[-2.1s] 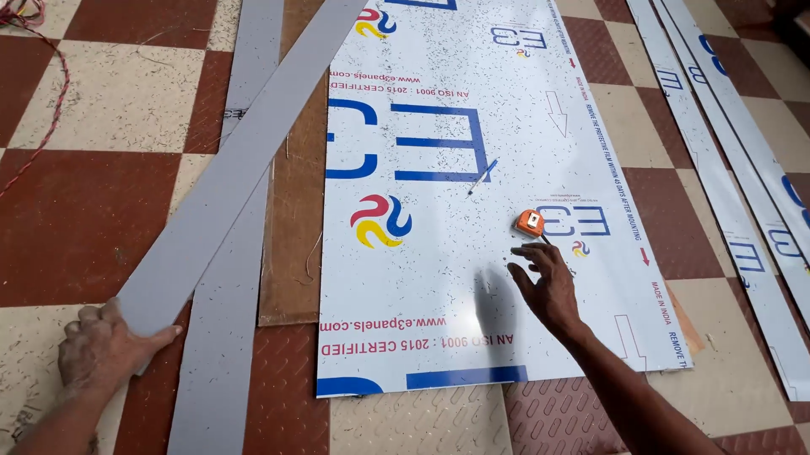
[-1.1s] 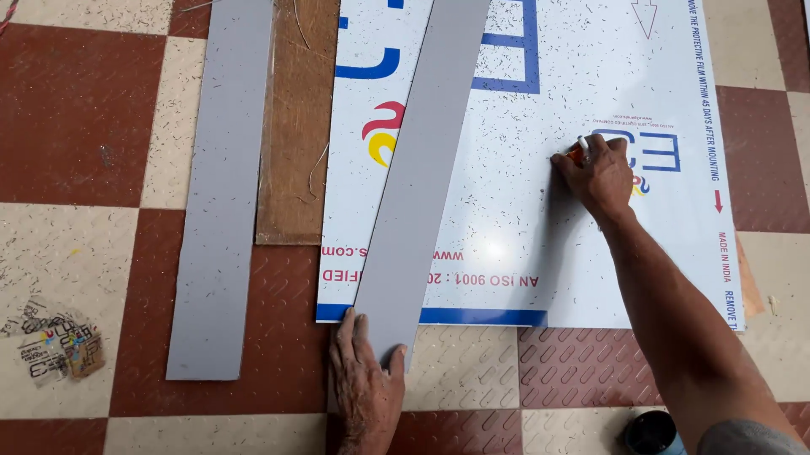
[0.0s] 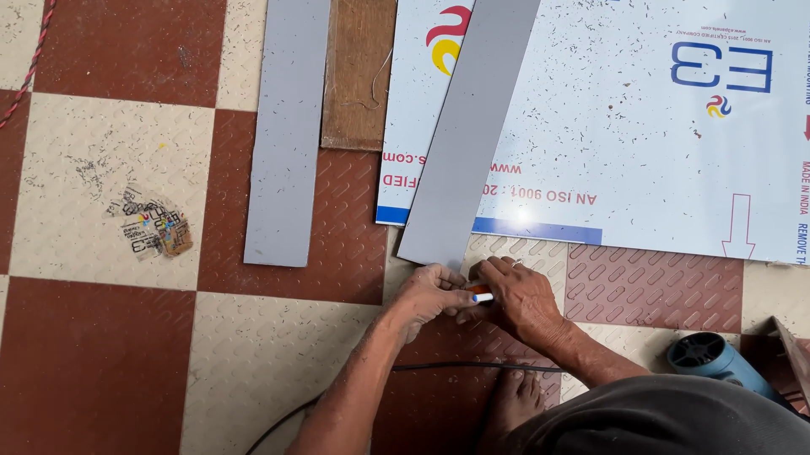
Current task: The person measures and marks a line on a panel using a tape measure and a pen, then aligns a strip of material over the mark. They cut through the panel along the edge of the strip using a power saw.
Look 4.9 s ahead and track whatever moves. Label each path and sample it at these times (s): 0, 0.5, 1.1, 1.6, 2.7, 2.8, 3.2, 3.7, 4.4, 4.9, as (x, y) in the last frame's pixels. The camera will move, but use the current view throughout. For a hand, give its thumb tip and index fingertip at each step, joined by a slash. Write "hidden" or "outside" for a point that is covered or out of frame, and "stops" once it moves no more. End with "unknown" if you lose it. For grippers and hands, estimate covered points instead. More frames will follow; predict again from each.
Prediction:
long grey panel strip with printed back: (471, 120) (471, 120) (471, 120) (471, 120) (471, 120) (471, 120) (471, 120) (516, 41) outside outside
orange tape measure: (478, 291) (503, 282) (505, 257) (506, 264) (506, 274) (506, 276) (508, 273) (518, 242) (444, 233) (390, 210)
blue and white pen: (481, 297) (508, 294) (500, 271) (509, 272) (515, 281) (516, 281) (517, 278) (530, 247) (480, 205) (591, 224)
left hand: (471, 296)/(462, 285) (398, 236)/(394, 234) (418, 252)/(398, 235) (417, 256)/(411, 239) (416, 269)/(410, 251) (416, 270)/(411, 251) (419, 265)/(413, 248) (423, 248)/(416, 235) (434, 171)/(453, 193) (399, 194)/(388, 186)
right hand: (467, 317)/(481, 277) (495, 298)/(483, 264) (501, 282)/(483, 254) (506, 284)/(486, 256) (508, 294)/(490, 265) (507, 294)/(492, 266) (511, 294)/(490, 260) (509, 259)/(500, 232) (448, 199)/(449, 192) (533, 222)/(590, 194)

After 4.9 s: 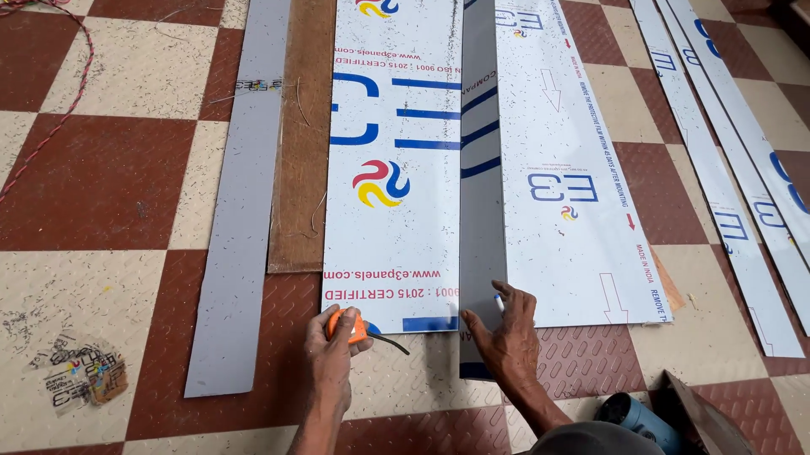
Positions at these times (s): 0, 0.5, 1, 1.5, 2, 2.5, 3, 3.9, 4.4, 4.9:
long grey panel strip with printed back: (481, 133) (535, 160) (513, 173) (584, 180) (701, 396) stops
orange tape measure: (346, 327) (270, 335) (268, 359) (275, 373) (417, 406) outside (513, 442) (549, 396) (532, 396) (529, 398)
blue and white pen: (500, 302) (592, 385) (571, 369) (674, 358) (612, 357) outside hidden hidden (569, 365) (534, 363)
left hand: (351, 311)/(341, 309) (274, 325)/(257, 326) (263, 344)/(260, 347) (272, 359)/(268, 363) (422, 415)/(408, 387) outside/(471, 450) (441, 447)/(429, 435) (487, 440)/(477, 412) outside/(506, 411) outside/(505, 412)
right hand: (464, 314)/(499, 284) (517, 381)/(547, 346) (513, 378)/(529, 339) (635, 376)/(622, 335) (583, 379)/(584, 356) outside/(497, 447) outside/(499, 443) (562, 403)/(536, 395) (552, 404)/(524, 394) (522, 350)/(509, 347)

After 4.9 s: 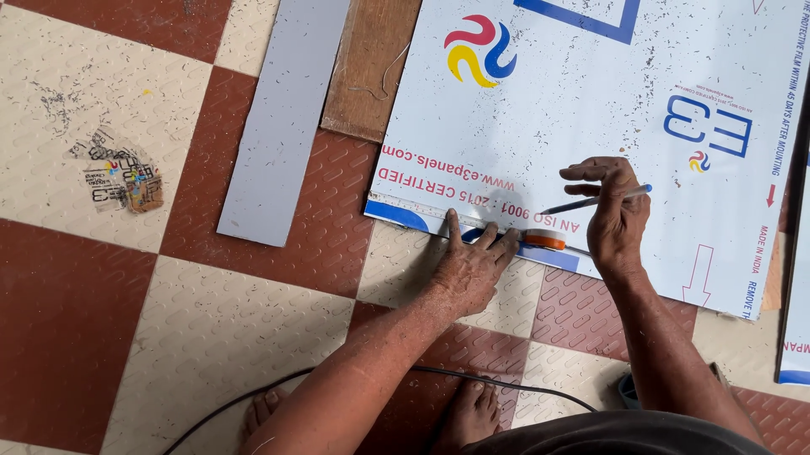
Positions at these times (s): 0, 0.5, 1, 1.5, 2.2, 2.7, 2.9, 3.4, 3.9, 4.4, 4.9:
blue and white pen: (595, 201) (480, 206) (477, 206) (476, 205) (475, 206) (472, 208) (472, 208) (472, 207) (474, 204) (475, 203) (481, 194)
left hand: (491, 288)/(511, 242) (488, 288)/(506, 241) (488, 289)/(495, 246) (488, 289)/(496, 245) (485, 289)/(492, 249) (486, 291)/(490, 250) (485, 291)/(488, 251) (484, 290)/(488, 250) (482, 287)/(488, 250) (483, 285)/(494, 242) (483, 295)/(499, 253)
right hand: (597, 178)/(569, 177) (463, 206)/(456, 198) (457, 207)/(456, 199) (458, 206)/(455, 198) (456, 208)/(455, 201) (453, 211)/(453, 204) (452, 212)/(453, 204) (454, 209)/(455, 201) (454, 207)/(455, 199) (456, 204)/(455, 196) (461, 193)/(459, 185)

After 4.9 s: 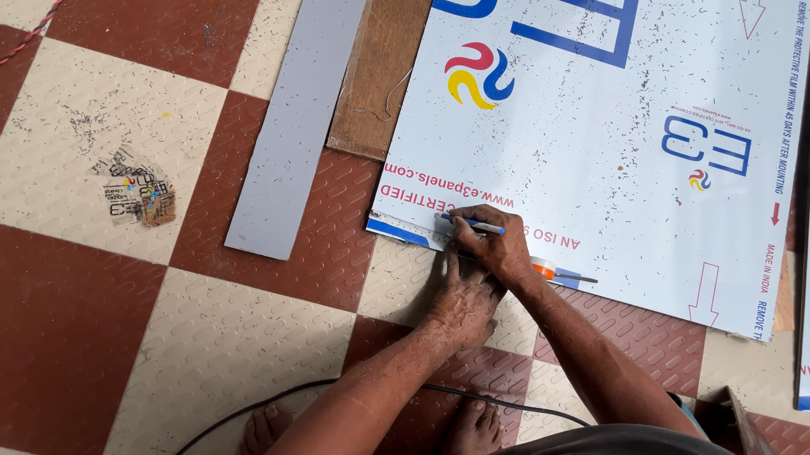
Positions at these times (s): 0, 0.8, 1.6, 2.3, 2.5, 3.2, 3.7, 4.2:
orange tape measure: (542, 269) (532, 251) (524, 145) (451, 170) (424, 153) (488, 254) (495, 263) (565, 247)
blue and white pen: (475, 224) (550, 250) (530, 106) (510, 185) (504, 203) (524, 260) (495, 234) (564, 219)
left hand: (485, 324)/(498, 281) (483, 298)/(500, 261) (377, 90)/(335, 45) (481, 168)/(456, 156) (460, 157)/(424, 143) (487, 280)/(474, 237) (480, 263)/(469, 249) (403, 193)/(391, 187)
right hand: (455, 224)/(454, 217) (529, 261)/(529, 246) (515, 158)/(501, 140) (475, 206)/(486, 175) (476, 219)/(478, 190) (492, 266)/(500, 245) (487, 278)/(493, 258) (573, 257)/(551, 240)

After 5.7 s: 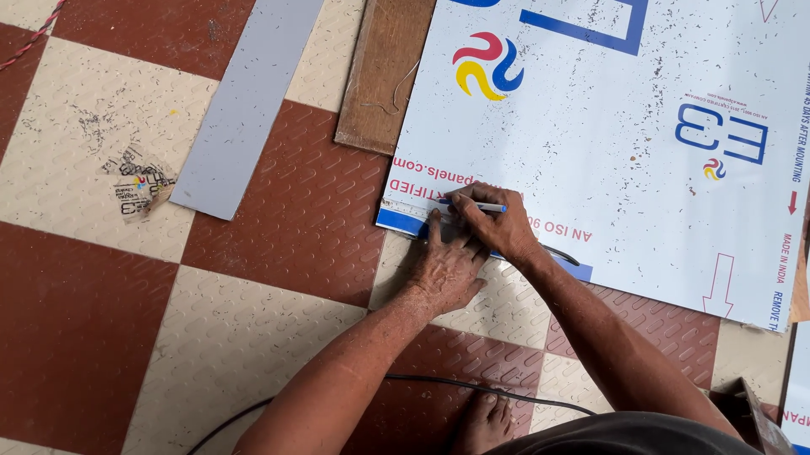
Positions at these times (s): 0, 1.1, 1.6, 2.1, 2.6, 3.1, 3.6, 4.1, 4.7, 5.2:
long grey panel strip: (251, 101) (251, 101) (251, 101) (251, 101) (251, 101) (251, 101) (251, 101) outside outside (493, 27)
orange tape measure: (537, 243) (531, 237) (532, 237) (533, 239) (532, 241) (539, 251) (509, 233) (583, 291) (605, 324) (605, 324)
blue and white pen: (475, 205) (468, 209) (469, 210) (468, 211) (468, 205) (474, 210) (500, 202) (611, 292) (544, 230) (524, 211)
left hand: (482, 283)/(484, 245) (483, 284)/(476, 250) (483, 284)/(477, 252) (482, 287)/(479, 250) (486, 295)/(480, 255) (481, 300)/(481, 251) (411, 208)/(400, 167) (306, 155)/(232, 106) (423, 173)/(361, 116) (439, 219)/(383, 160)
right hand: (460, 197)/(453, 197) (449, 209)/(452, 206) (449, 210)/(452, 206) (449, 210)/(453, 207) (449, 203)/(450, 198) (454, 208)/(450, 201) (500, 232)/(493, 223) (572, 296)/(586, 278) (515, 238)/(523, 220) (505, 222)/(503, 205)

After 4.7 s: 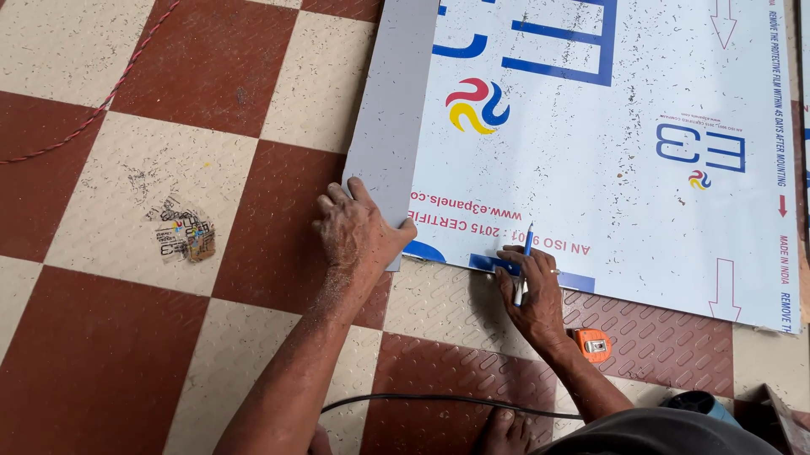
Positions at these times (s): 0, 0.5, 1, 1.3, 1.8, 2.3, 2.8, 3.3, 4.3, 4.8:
long grey panel strip: (395, 114) (420, 132) (448, 106) (461, 121) (473, 113) (482, 97) (478, 105) (486, 99) (492, 84) (488, 82)
blue and white pen: (524, 263) (503, 248) (470, 190) (476, 215) (497, 254) (445, 257) (444, 253) (490, 243) (452, 241) (453, 241)
left hand: (409, 227)/(350, 186) (431, 264)/(375, 218) (421, 260)/(379, 193) (406, 261)/(386, 193) (404, 218)/(389, 173) (408, 196)/(389, 176) (396, 170)/(389, 169) (406, 177)/(387, 167) (419, 192)/(394, 185) (414, 208)/(398, 192)
right hand: (500, 274)/(504, 257) (489, 261)/(484, 245) (483, 239)/(467, 209) (491, 261)/(473, 225) (484, 273)/(487, 250) (425, 273)/(434, 257) (414, 276)/(422, 256) (470, 244)/(481, 228) (454, 257)/(445, 241) (455, 257)/(445, 241)

